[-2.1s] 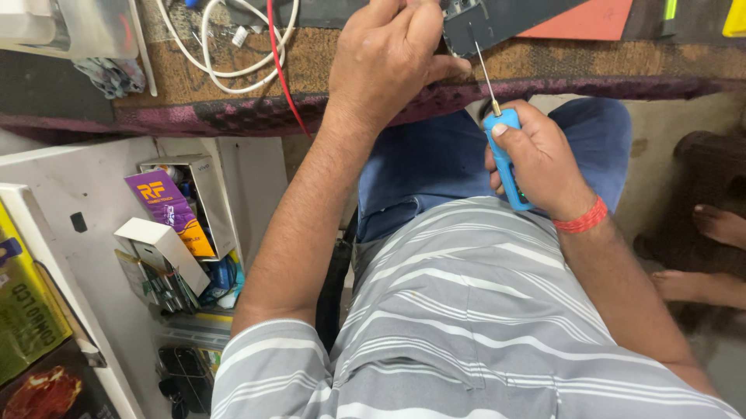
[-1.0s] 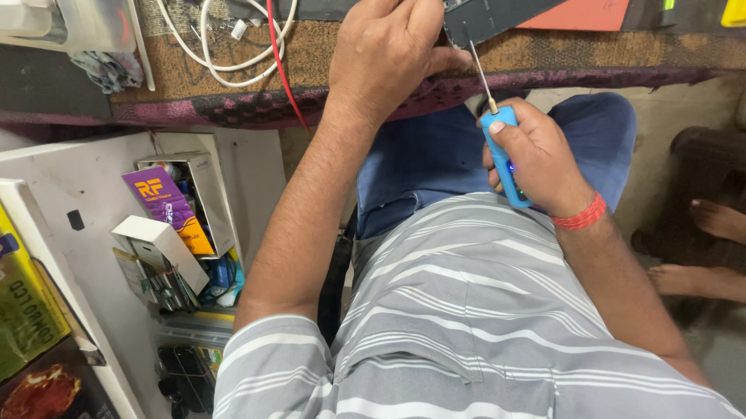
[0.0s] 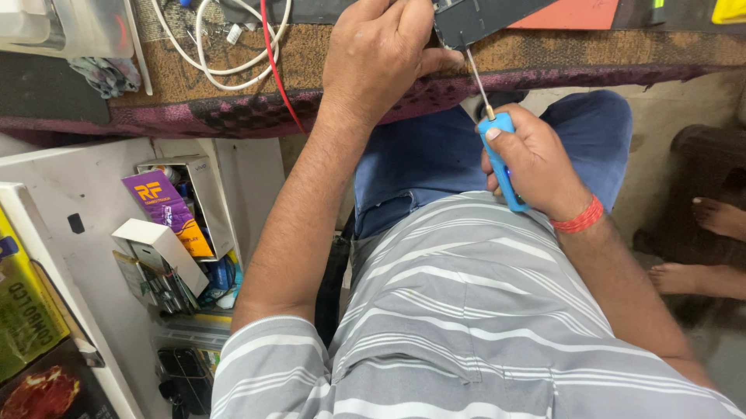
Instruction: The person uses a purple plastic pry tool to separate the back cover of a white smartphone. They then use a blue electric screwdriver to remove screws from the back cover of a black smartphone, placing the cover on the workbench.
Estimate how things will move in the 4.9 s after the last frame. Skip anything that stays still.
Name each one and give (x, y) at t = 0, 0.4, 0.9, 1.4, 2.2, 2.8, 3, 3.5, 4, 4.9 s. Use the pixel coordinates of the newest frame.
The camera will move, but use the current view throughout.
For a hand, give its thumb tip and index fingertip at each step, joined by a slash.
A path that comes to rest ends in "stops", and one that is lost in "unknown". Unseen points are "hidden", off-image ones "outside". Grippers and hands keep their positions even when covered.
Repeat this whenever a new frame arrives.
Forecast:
blue electric screwdriver: (500, 144) (532, 131) (516, 139) (539, 128) (549, 121) (582, 114) (583, 114) (580, 114) (591, 116) (571, 116)
black smartphone back cover: (490, 12) (495, 3) (498, 4) (490, 10) outside stops
left hand: (449, 65)/(420, 14) (451, 66)/(418, 8) (451, 62)/(417, 5) (455, 61)/(417, 16) (454, 61)/outside (457, 51)/outside (454, 55)/outside (451, 52)/outside (450, 54)/outside (443, 64)/outside
right hand: (494, 131)/(486, 134) (520, 116)/(513, 119) (511, 124)/(504, 124) (528, 113)/(522, 113) (542, 104)/(537, 109) (582, 90)/(569, 102) (583, 90)/(569, 100) (580, 90)/(562, 99) (589, 91)/(574, 98) (565, 93)/(554, 104)

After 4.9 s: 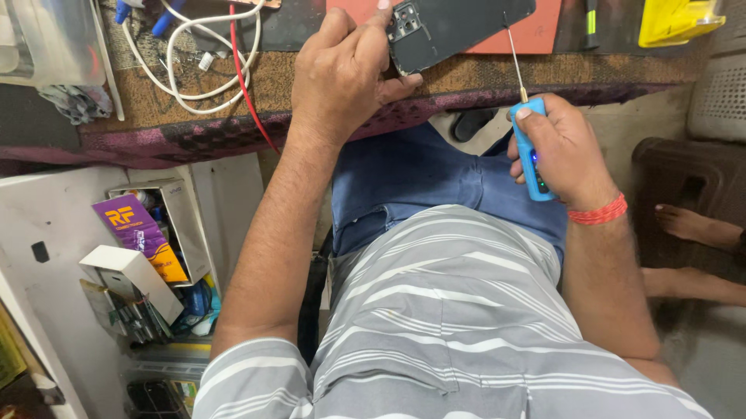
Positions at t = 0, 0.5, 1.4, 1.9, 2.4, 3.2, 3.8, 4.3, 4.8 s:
blue electric screwdriver: (530, 133) (499, 149) (491, 152) (494, 149) (502, 144) (488, 149) (485, 146) (484, 153) (477, 149)
black smartphone back cover: (459, 21) (451, 29) (444, 35) (446, 33) (450, 31) (453, 25) (458, 26) (457, 27) (457, 18)
left hand: (409, 87)/(384, 19) (407, 86)/(385, 13) (408, 86)/(382, 22) (406, 85)/(382, 21) (408, 85)/(382, 17) (412, 85)/(381, 14) (414, 88)/(379, 42) (413, 92)/(378, 49) (410, 92)/(378, 18)
right hand: (522, 112)/(514, 122) (492, 130)/(486, 138) (481, 137)/(476, 144) (483, 133)/(479, 142) (490, 129)/(482, 136) (477, 136)/(474, 141) (473, 134)/(471, 140) (469, 147)/(467, 148) (458, 144)/(458, 147)

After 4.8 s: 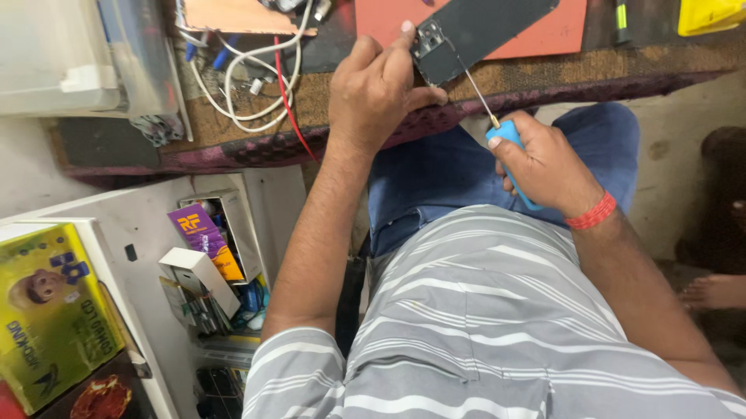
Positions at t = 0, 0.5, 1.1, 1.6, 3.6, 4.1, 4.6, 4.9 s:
blue electric screwdriver: (509, 149) (524, 166) (553, 172) (565, 178) (551, 100) (547, 117) stops
black smartphone back cover: (483, 26) (500, 26) outside (506, 6) (414, 29) (411, 29) (410, 29) (427, 22)
left hand: (439, 98)/(406, 33) (491, 111)/(438, 51) (510, 34)/outside (519, 17)/outside (421, 74)/outside (416, 71)/outside (411, 68)/outside (447, 67)/(418, 2)
right hand: (490, 145)/(490, 148) (524, 153)/(512, 150) (558, 155)/(538, 149) (571, 163)/(549, 155) (533, 103)/(546, 73) (532, 119)/(539, 84) (538, 121)/(546, 87) (534, 121)/(546, 89)

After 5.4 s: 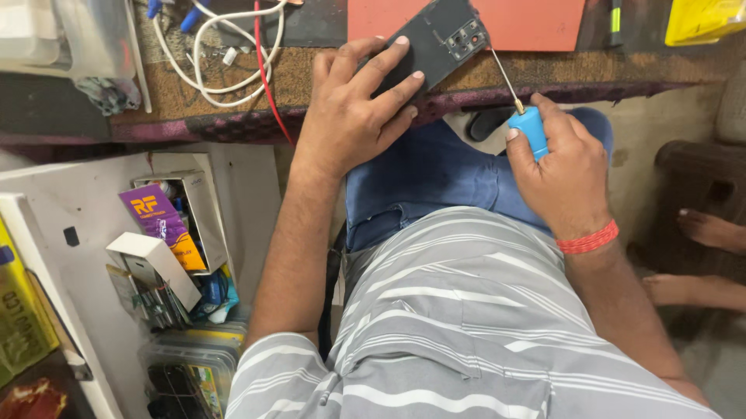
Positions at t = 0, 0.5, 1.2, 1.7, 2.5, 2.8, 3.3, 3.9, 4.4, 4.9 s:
blue electric screwdriver: (530, 130) (534, 143) (537, 150) (562, 179) (538, 126) (536, 130) (536, 128) (535, 129) (532, 126) (526, 129)
left hand: (410, 109)/(416, 74) (413, 105)/(413, 66) (411, 104)/(411, 63) (416, 90)/(416, 51) stops
right hand: (514, 131)/(534, 95) (520, 144)/(532, 119) (521, 154)/(545, 121) (529, 176)/(570, 142) (522, 124)/(541, 99) (520, 127)/(538, 104) (520, 127)/(538, 104) (517, 128)/(533, 101) (517, 126)/(532, 98) (512, 127)/(525, 100)

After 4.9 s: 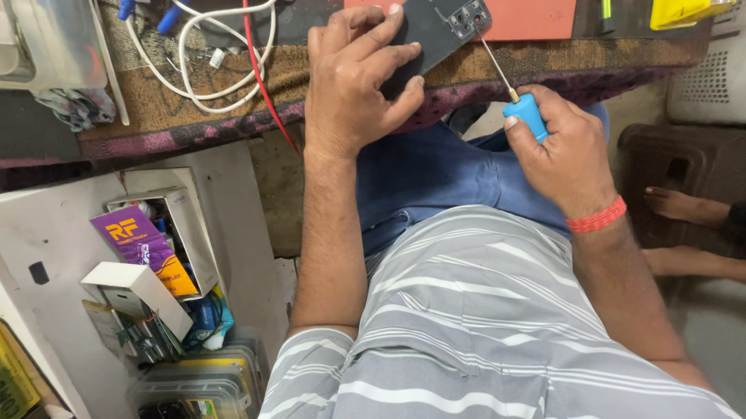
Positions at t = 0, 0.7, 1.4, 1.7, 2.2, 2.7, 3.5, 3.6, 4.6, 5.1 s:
blue electric screwdriver: (526, 118) (518, 118) (508, 118) (509, 115) (510, 115) (515, 111) (502, 120) stops
left hand: (416, 81)/(413, 47) (417, 80)/(408, 44) (405, 79)/(398, 41) (403, 79)/(396, 41) (401, 80)/(393, 40) (404, 77)/(397, 40) (401, 79)/(393, 43) stops
right hand: (511, 117)/(521, 89) (507, 117)/(519, 91) (498, 118)/(513, 91) (494, 119)/(510, 92) (496, 119)/(511, 96) (500, 117)/(516, 103) (489, 125)/(505, 104) (489, 125)/(504, 105) (484, 128)/(499, 113) (483, 125)/(499, 111)

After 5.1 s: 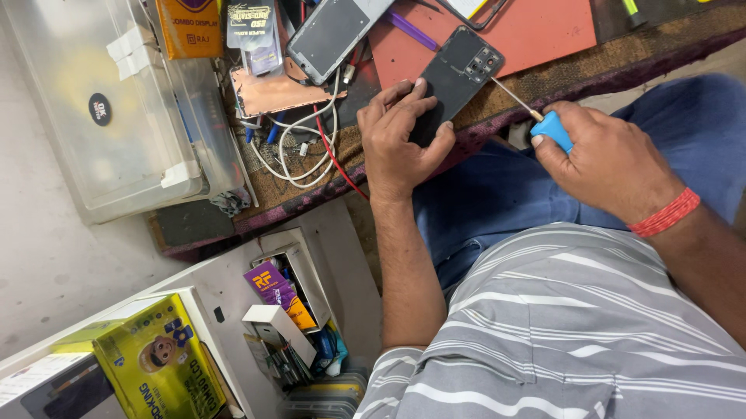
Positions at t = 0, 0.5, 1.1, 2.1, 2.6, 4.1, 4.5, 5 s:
blue electric screwdriver: (554, 133) (559, 128) (565, 132) (567, 134) (572, 129) (560, 139) (554, 141) (544, 151)
right hand: (536, 142)/(553, 123) (543, 138)/(559, 119) (550, 141)/(568, 115) (552, 143)/(570, 117) (557, 138)/(574, 112) (540, 148)/(548, 127) (537, 148)/(546, 131) (530, 157)/(537, 133)

